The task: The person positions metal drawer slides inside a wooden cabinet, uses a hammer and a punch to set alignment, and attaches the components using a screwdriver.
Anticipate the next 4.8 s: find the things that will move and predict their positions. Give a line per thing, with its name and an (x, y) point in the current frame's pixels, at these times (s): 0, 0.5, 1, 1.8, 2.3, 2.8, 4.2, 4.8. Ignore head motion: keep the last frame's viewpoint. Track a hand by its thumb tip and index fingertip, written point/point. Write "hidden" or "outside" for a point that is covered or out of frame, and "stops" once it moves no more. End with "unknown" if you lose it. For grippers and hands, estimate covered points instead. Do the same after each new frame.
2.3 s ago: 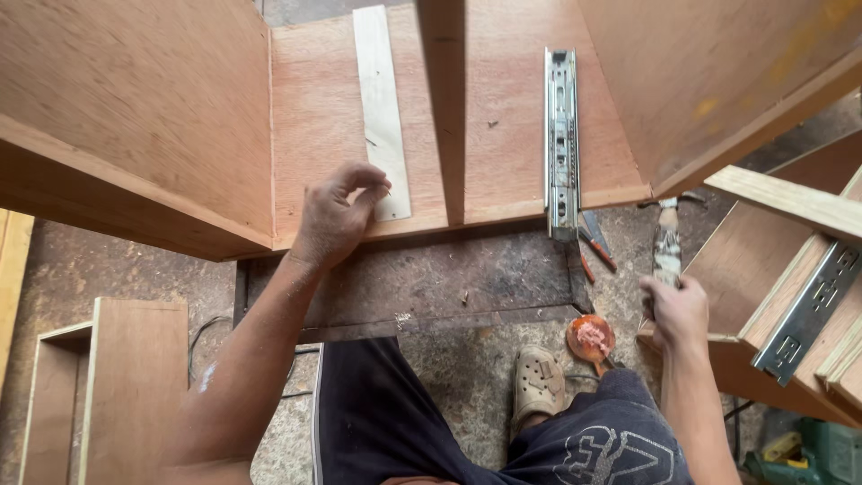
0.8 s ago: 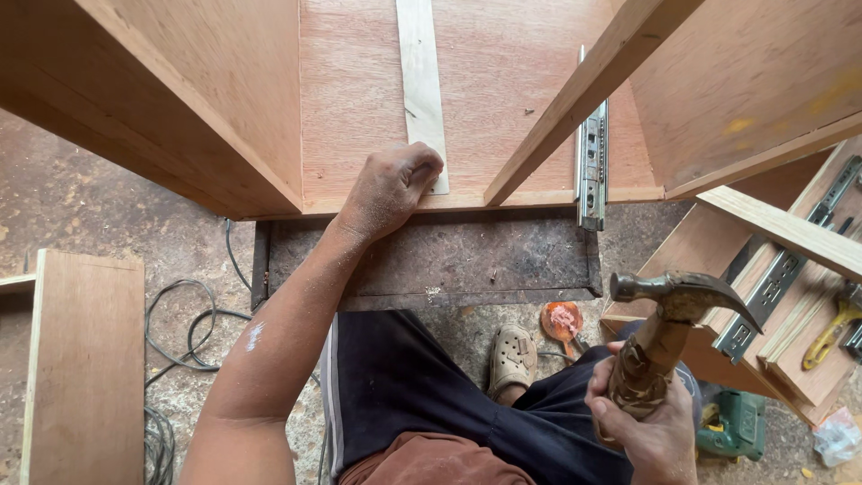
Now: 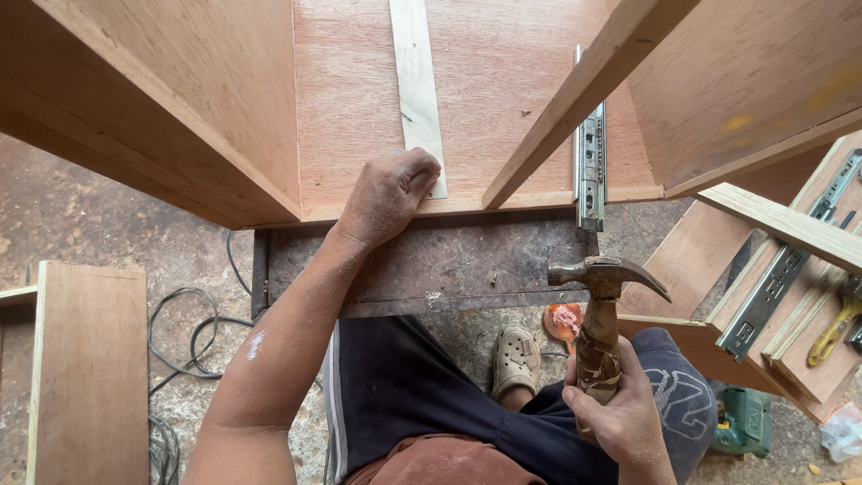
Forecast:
claw hammer with wooden handle: (599, 330) (588, 332) (585, 329) (581, 333) (575, 333) (567, 320) (462, 198) (488, 316)
small nail: hidden hidden hidden hidden hidden hidden (420, 172) (419, 191)
left hand: (437, 173)/(433, 173) (434, 173)/(431, 177) (434, 177)/(432, 174) (430, 179)/(430, 180) (432, 174)/(432, 178) (428, 179)/(425, 161) (417, 177)/(412, 143) (409, 146)/(418, 129)
right hand: (566, 391)/(584, 343) (558, 392)/(574, 342) (559, 390)/(572, 338) (561, 394)/(578, 341) (563, 390)/(580, 334) (559, 377)/(579, 307) (487, 272)/(486, 185) (510, 377)/(515, 302)

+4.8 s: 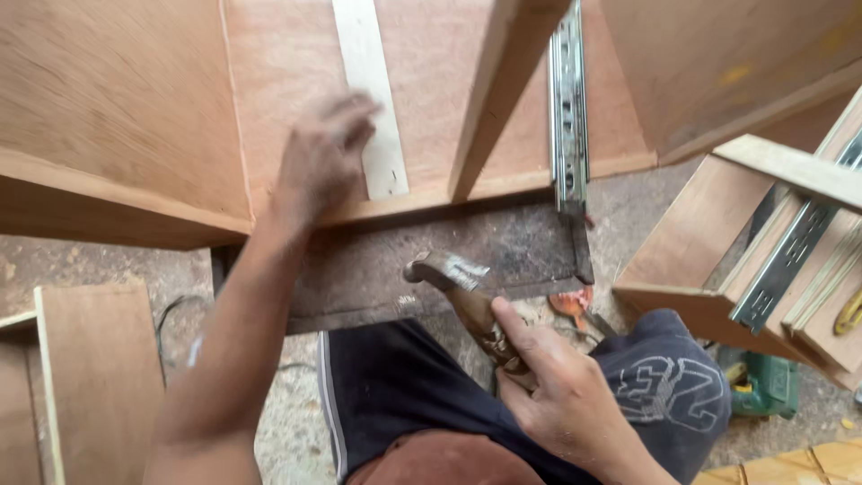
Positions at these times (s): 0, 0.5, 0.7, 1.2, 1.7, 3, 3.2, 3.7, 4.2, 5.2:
claw hammer with wooden handle: (474, 313) (474, 334) (483, 314) (430, 194) (450, 143) (432, 164) (420, 196) (821, 429) (603, 406) hidden
orange-handled pincers: (595, 203) (595, 203) (595, 203) (595, 203) (595, 203) (595, 203) (595, 203) (595, 203) (595, 203) (649, 223)
left hand: (376, 130)/(384, 109) (399, 125)/(401, 94) (395, 126)/(395, 92) (395, 131)/(392, 99) (396, 124)/(391, 92) (394, 124)/(391, 88) (389, 121)/(387, 88) (391, 172)/(385, 164) (435, 174)/(434, 150) (437, 174)/(437, 142)
right hand: (505, 375)/(501, 296) (502, 392)/(495, 315) (513, 375)/(511, 292) (466, 274)/(457, 190) (471, 255)/(467, 172) (456, 263)/(448, 171) (437, 267)/(427, 172) (730, 464)/(769, 419) (595, 431)/(598, 423) (628, 239)/(627, 238)

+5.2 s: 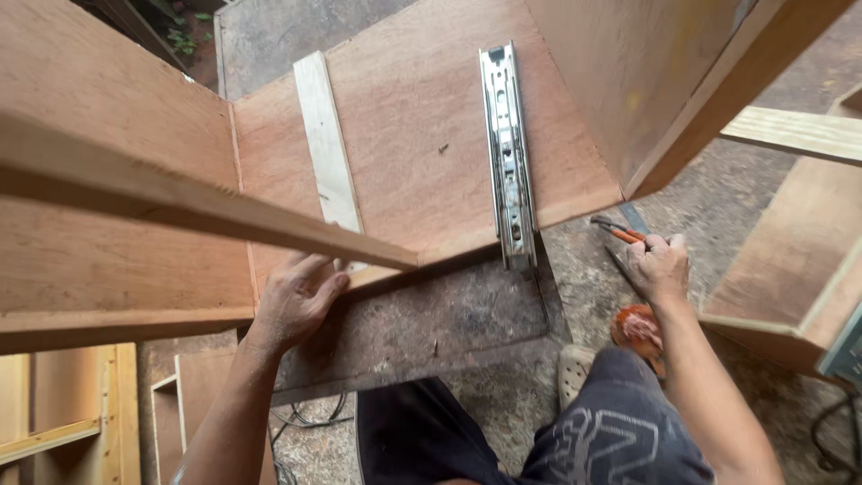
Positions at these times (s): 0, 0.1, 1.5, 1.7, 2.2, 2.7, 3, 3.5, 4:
orange-handled pincers: (624, 233) (622, 253) (260, 274) (275, 282) (264, 278) (269, 277) (226, 317) (342, 422) (288, 411)
left hand: (343, 274)/(341, 244) (339, 276)/(335, 249) (269, 244)/(270, 228) (281, 245)/(286, 224) (330, 280)/(325, 245) (328, 275)/(321, 264) (297, 299)/(284, 271) (336, 445)/(346, 405) (334, 335)/(334, 299)
right hand: (633, 245)/(636, 242) (644, 255)/(646, 257) (212, 295)/(192, 264) (190, 278)/(165, 246) (165, 285)/(183, 248) (210, 243)/(197, 243) (155, 314)/(143, 295) (813, 444)/(814, 430) (690, 435)/(717, 433)

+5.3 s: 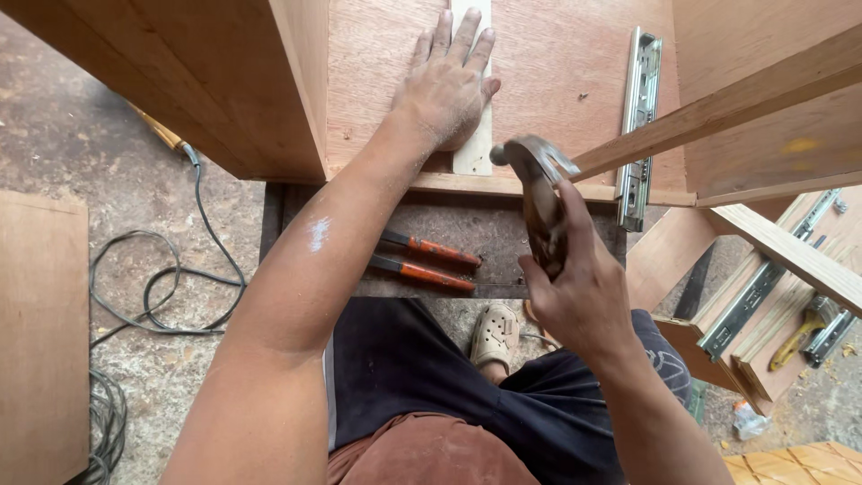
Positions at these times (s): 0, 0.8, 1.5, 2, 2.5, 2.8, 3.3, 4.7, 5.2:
claw hammer with wooden handle: (541, 205) (530, 185) (539, 170) (535, 263) (623, 321) (623, 321) (623, 321) (698, 165) (800, 163)
dark metal punch: (794, 297) (794, 297) (794, 297) (794, 297) (794, 297) (689, 272) hidden (519, 180) (531, 172)
left hand: (499, 79)/(488, 28) (499, 79)/(489, 30) (494, 79)/(484, 39) (462, 205)/(464, 185) (455, 225)/(466, 207) (458, 221)/(471, 204) (637, 389)/(671, 357) (495, 146)/(487, 141) (496, 145)/(490, 138)
right hand: (525, 263)/(570, 186) (527, 247)/(568, 158) (534, 247)/(561, 154) (567, 318)/(565, 258) (632, 280)/(627, 280) (586, 276)/(591, 274) (732, 392)/(734, 385) (630, 255)/(753, 150) (688, 253)/(860, 145)

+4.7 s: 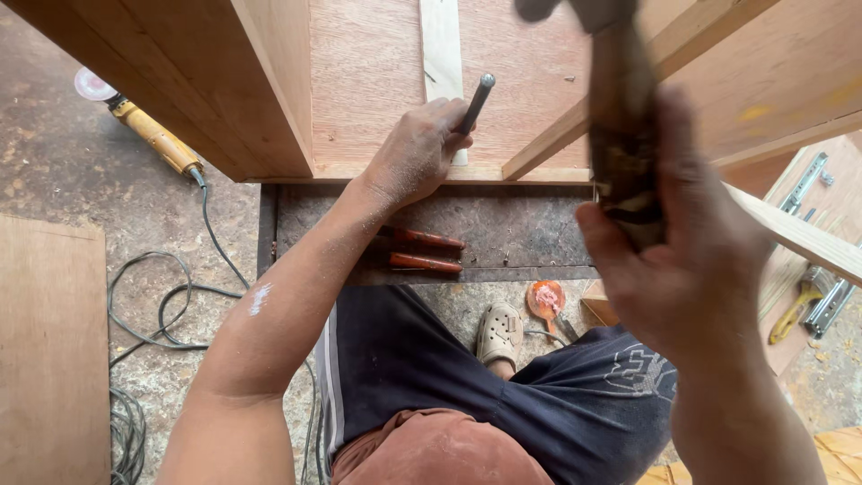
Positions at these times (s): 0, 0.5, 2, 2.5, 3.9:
claw hammer with wooden handle: (622, 115) (688, 99) (573, 122) (770, 108) (562, 263)
dark metal punch: (473, 109) (478, 104) (481, 109) (478, 95) (423, 226)
left hand: (472, 134)/(465, 129) (473, 133)/(468, 126) (466, 136)/(462, 129) (469, 132)/(458, 136) (409, 212)/(392, 203)
right hand: (583, 204)/(661, 98) (625, 193)/(724, 80) (570, 214)/(633, 90) (594, 210)/(650, 101) (588, 298)/(566, 253)

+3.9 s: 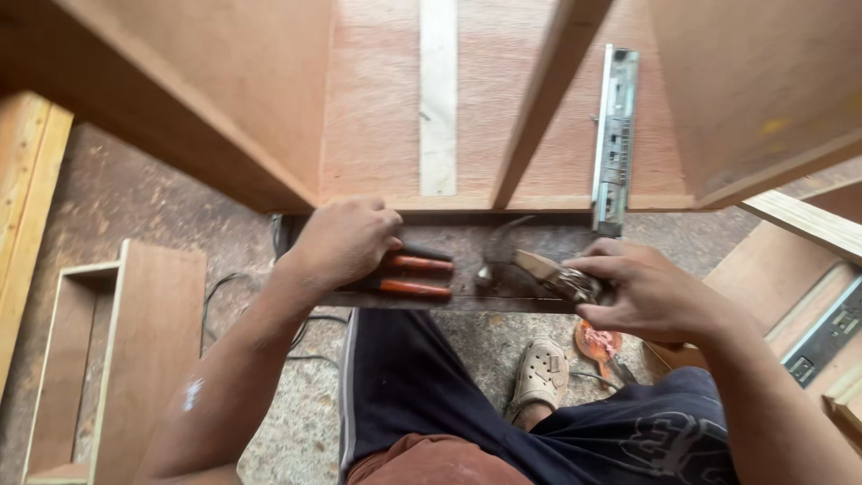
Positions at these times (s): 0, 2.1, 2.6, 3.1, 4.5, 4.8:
claw hammer with wooden handle: (550, 276) (536, 281) (536, 281) (536, 281) (681, 215) (623, 100)
right hand: (582, 312)/(561, 266) (568, 304)/(564, 297) (569, 293)/(572, 293) (745, 361)/(764, 352) (661, 302)/(677, 217) (604, 184)/(633, 101)

